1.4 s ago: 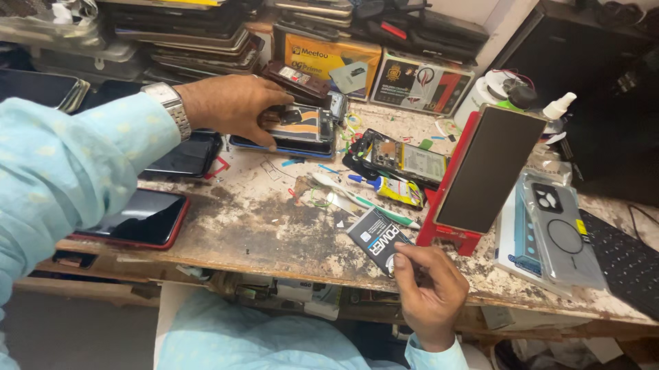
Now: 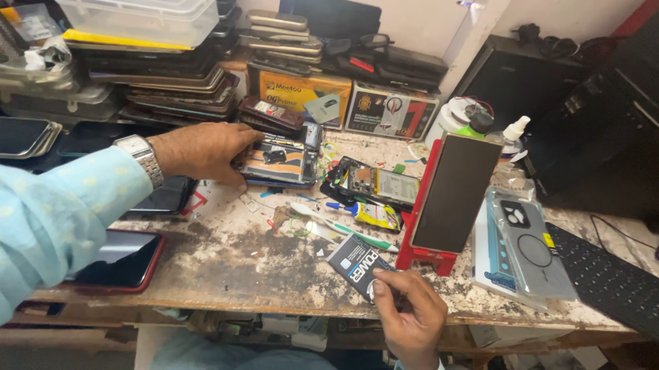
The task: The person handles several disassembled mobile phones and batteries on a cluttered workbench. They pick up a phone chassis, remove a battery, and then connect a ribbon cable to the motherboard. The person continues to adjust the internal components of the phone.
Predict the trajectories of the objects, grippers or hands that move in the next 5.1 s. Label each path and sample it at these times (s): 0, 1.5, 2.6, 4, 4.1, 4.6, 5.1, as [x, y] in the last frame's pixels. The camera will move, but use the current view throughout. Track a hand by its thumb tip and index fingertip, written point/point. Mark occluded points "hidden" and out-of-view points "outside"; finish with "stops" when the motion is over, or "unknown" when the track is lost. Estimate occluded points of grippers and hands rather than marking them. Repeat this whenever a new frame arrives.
opened phone chassis with orange ribbon cables: [274, 160] [253, 245] [256, 261] stops
maroon keypad phone: [272, 114] [272, 114] [288, 115] [251, 197] stops
blue-edged smartphone: [270, 182] [270, 182] [270, 182] [275, 166] stops
left hand: [242, 188]/[260, 132] [224, 279]/[258, 206] [271, 116]/[277, 104] [267, 183]/[268, 148] [263, 188]/[271, 148] [258, 186]/[263, 155] [256, 188]/[268, 153]

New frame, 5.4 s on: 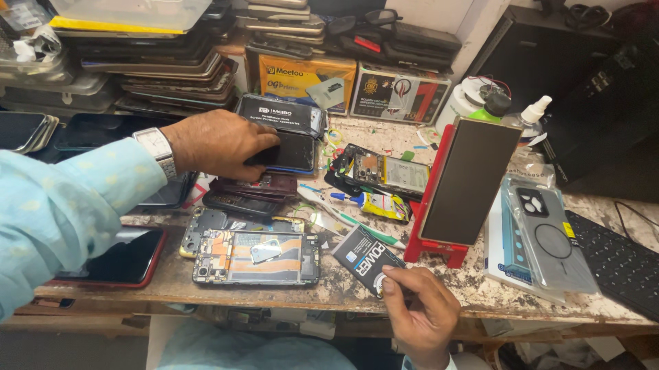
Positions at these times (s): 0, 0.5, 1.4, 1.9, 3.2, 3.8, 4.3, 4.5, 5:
blue-edged smartphone: [273, 152] [275, 139] [274, 129] [272, 130] [273, 136] [272, 131] [274, 127] [275, 127] [270, 130]
dark navy phone back panel: hidden [263, 157] [263, 157] [263, 157] [272, 143] [272, 137] [275, 134] [275, 134] [271, 137]
yellowed clear phone case: hidden hidden [311, 159] [311, 159] [281, 149] [272, 157] stops
left hand: [257, 170]/[271, 138] [259, 146]/[266, 132] [232, 160]/[269, 136] [211, 178]/[270, 139] [228, 148]/[251, 140] [230, 164]/[253, 131] [221, 136]/[249, 125] [220, 136]/[248, 124] [225, 146]/[244, 131]

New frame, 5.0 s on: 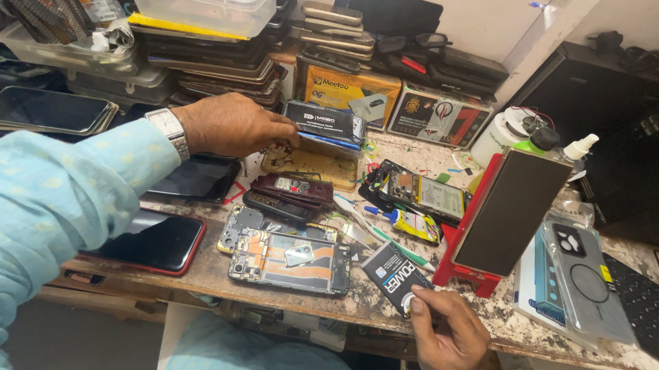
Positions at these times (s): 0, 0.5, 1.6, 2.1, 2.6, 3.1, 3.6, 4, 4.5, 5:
blue-edged smartphone: [314, 139] [315, 144] [315, 145] [317, 140] [316, 135] [342, 119] [335, 121] [340, 118] [331, 114] [331, 114]
yellowed clear phone case: [310, 165] [310, 165] [314, 168] [322, 149] [321, 146] [344, 127] [338, 143] hidden hidden hidden
black POWER battery: [396, 277] [395, 276] [397, 277] [397, 277] [397, 275] [398, 275] [397, 274] [399, 272] [399, 272] [392, 263]
left hand: [271, 150]/[290, 138] [265, 166]/[296, 141] [263, 170]/[299, 142] [271, 144]/[311, 137] [278, 143]/[296, 115] [301, 126]/[321, 108] [313, 132]/[315, 119] [326, 144]/[326, 114] [338, 147]/[338, 115] [243, 259]/[233, 233]
right hand: [416, 299]/[420, 288] [413, 299]/[418, 287] [413, 298]/[418, 287] [414, 296]/[419, 287] [414, 293]/[419, 284] [413, 293]/[418, 284] [414, 295]/[420, 286] [414, 294]/[418, 283] [414, 289]/[418, 281] [406, 288]/[411, 277]

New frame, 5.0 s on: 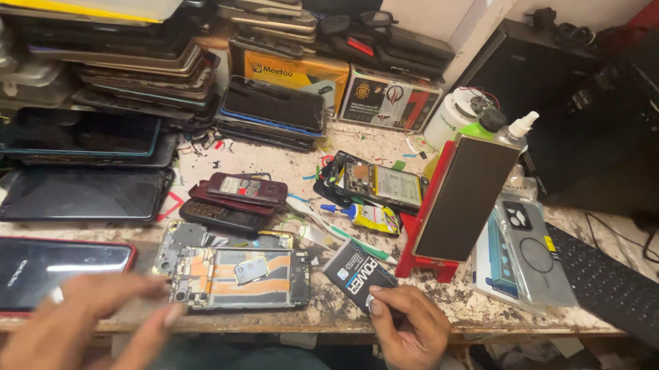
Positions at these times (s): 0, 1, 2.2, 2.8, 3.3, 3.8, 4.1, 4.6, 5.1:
opened black phone with yellow-edged battery: [381, 181] [381, 181] [381, 181] [387, 187] [385, 183] [383, 183] [383, 182] [381, 181] [366, 178]
left hand: [180, 307]/[162, 278] [210, 301]/[192, 283] [348, 194]/[383, 150] [359, 203]/[373, 175] [351, 197]/[372, 164] [347, 200]/[373, 153] [347, 200]/[369, 156] [347, 197]/[367, 158] [311, 173]/[336, 139]
right hand: [376, 300]/[380, 289] [368, 296]/[371, 290] [378, 310]/[384, 300] [381, 313]/[388, 303] [384, 315]/[390, 305] [385, 310]/[390, 302] [386, 308]/[392, 300] [387, 309]/[392, 301] [455, 274]/[515, 257]

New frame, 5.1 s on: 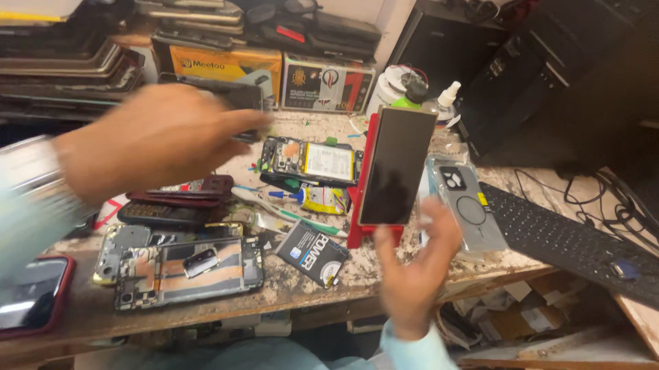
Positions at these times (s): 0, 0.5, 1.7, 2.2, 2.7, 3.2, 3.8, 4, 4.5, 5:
maroon keypad phone: [185, 190] [185, 190] [185, 190] [188, 186] [192, 185] [181, 191] [179, 195] [181, 192] [183, 152] [170, 149]
black keypad phone: [168, 214] [168, 214] [168, 214] [167, 215] [173, 215] [170, 217] [175, 215] [178, 207] [183, 166] [166, 166]
large smartphone on red stand: [394, 169] [387, 168] [413, 170] stops
left hand: [236, 159]/[257, 124] [185, 323]/[189, 265] [130, 240]/[170, 166] [149, 224]/[169, 178] [162, 213]/[177, 182] [147, 228]/[172, 183] [146, 226]/[153, 189] [142, 225]/[164, 182] [145, 174]/[152, 151] [155, 178]/[149, 141]
right hand: [381, 231]/[425, 206] [394, 201]/[414, 169] [325, 245]/[335, 231] [335, 248]/[347, 232] [337, 252]/[344, 235] [338, 251]/[345, 234] [339, 251]/[344, 237] [339, 251]/[343, 237] [341, 249]/[341, 239] [336, 250]/[337, 240]

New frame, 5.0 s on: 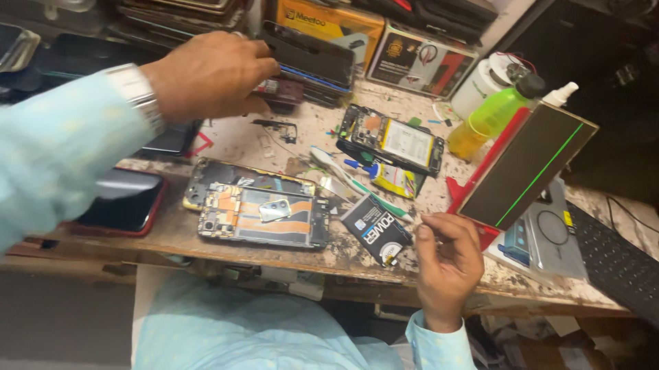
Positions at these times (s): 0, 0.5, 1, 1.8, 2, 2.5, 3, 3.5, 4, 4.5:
opened phone chassis with orange ribbon cables: [263, 216] [278, 205] [281, 185] [280, 138] [288, 138] [256, 130] stops
gold-edged opened phone: [247, 181] [299, 180] hidden hidden hidden [197, 126] stops
black POWER battery: [377, 230] [377, 230] [377, 230] [377, 230] [378, 228] [368, 226] [234, 124] stops
opened black phone with yellow-edged battery: [391, 139] [391, 139] [391, 139] [391, 139] [391, 139] [391, 139] [391, 139] [391, 139] [381, 131] [382, 128]
left hand: [264, 114]/[267, 76] [252, 231]/[289, 162] [255, 208]/[280, 155] [258, 161]/[279, 113] [262, 157]/[286, 101] [236, 255]/[244, 204] [255, 262]/[255, 243] [255, 257]/[252, 234] stops
right hand: [423, 229]/[428, 220] [420, 227]/[424, 218] [421, 228]/[426, 219] [409, 229]/[415, 218] [380, 244]/[395, 219] [361, 230]/[370, 198] [234, 149]/[235, 131] [394, 151]/[384, 93] [380, 158]/[363, 98] [373, 150]/[361, 95]

